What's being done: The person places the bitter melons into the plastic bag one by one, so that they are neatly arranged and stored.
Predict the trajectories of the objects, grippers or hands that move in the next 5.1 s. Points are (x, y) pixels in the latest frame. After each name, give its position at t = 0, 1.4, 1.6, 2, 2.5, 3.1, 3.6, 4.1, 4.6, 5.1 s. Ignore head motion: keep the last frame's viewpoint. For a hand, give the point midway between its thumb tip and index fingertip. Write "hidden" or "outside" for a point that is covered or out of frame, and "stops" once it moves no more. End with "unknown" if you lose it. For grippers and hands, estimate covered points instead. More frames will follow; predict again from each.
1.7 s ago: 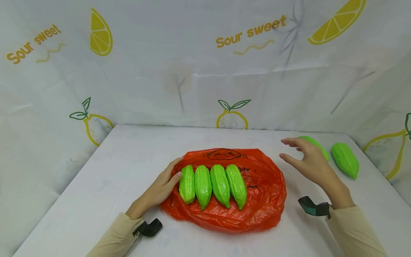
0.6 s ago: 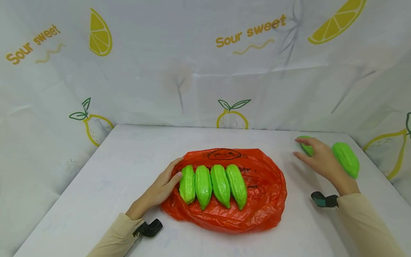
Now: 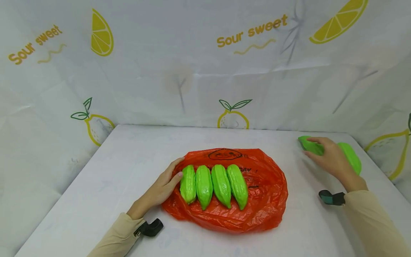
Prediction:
green bitter melon: (315, 148) (313, 149) (312, 149) (311, 149) (311, 148) (307, 148) (300, 147) (295, 147) (292, 147) (286, 145)
right hand: (312, 146) (316, 147) (314, 148) (313, 149) (312, 146) (308, 146) (302, 145) (297, 144) (294, 144) (289, 141)

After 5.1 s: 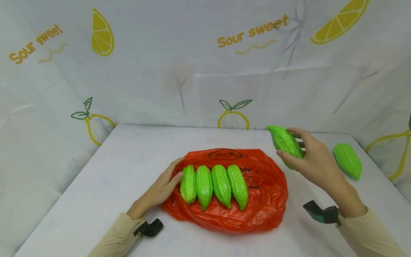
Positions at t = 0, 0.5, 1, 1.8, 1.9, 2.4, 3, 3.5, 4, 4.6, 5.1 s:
green bitter melon: (286, 146) (274, 147) (259, 152) (250, 171) (250, 173) (250, 176) (251, 178) (253, 180) stops
right hand: (289, 142) (276, 143) (261, 151) (252, 166) (251, 168) (251, 170) (252, 172) (253, 173) (252, 172) (260, 165) (270, 162)

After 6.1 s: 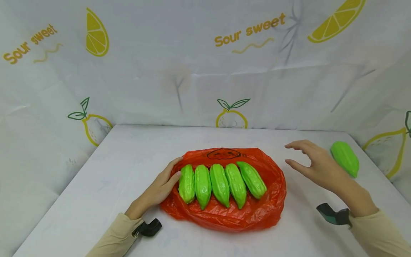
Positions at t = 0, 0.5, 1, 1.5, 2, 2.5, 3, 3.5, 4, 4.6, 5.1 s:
green bitter melon: (345, 158) (345, 158) (345, 158) (345, 158) (345, 158) (344, 157) (341, 157) (336, 157) (331, 159) (329, 157) (324, 153)
right hand: (293, 158) (311, 153) (323, 152) (335, 150) (343, 150) (347, 152) (344, 154) (341, 156) (334, 156) (332, 155) (326, 152)

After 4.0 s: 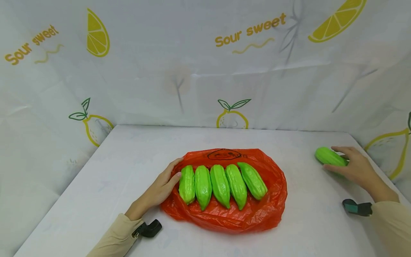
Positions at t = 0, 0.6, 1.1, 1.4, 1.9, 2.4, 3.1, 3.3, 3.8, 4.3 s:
green bitter melon: (332, 160) (330, 158) (325, 153) (319, 152) (311, 151) (304, 151) (293, 150) (290, 149) (283, 150) (270, 155)
right hand: (335, 157) (333, 156) (327, 153) (321, 152) (313, 152) (305, 152) (295, 151) (292, 151) (285, 152) (272, 158)

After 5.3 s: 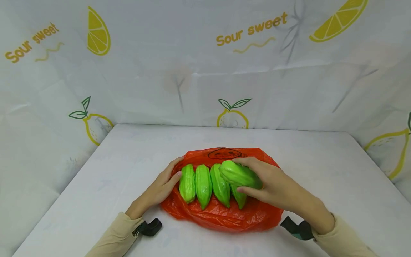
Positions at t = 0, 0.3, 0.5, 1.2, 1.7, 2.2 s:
green bitter melon: (241, 176) (236, 185) (233, 191) (231, 202) (229, 212) (230, 212)
right hand: (241, 178) (236, 188) (234, 194) (231, 205) (232, 210) (232, 210)

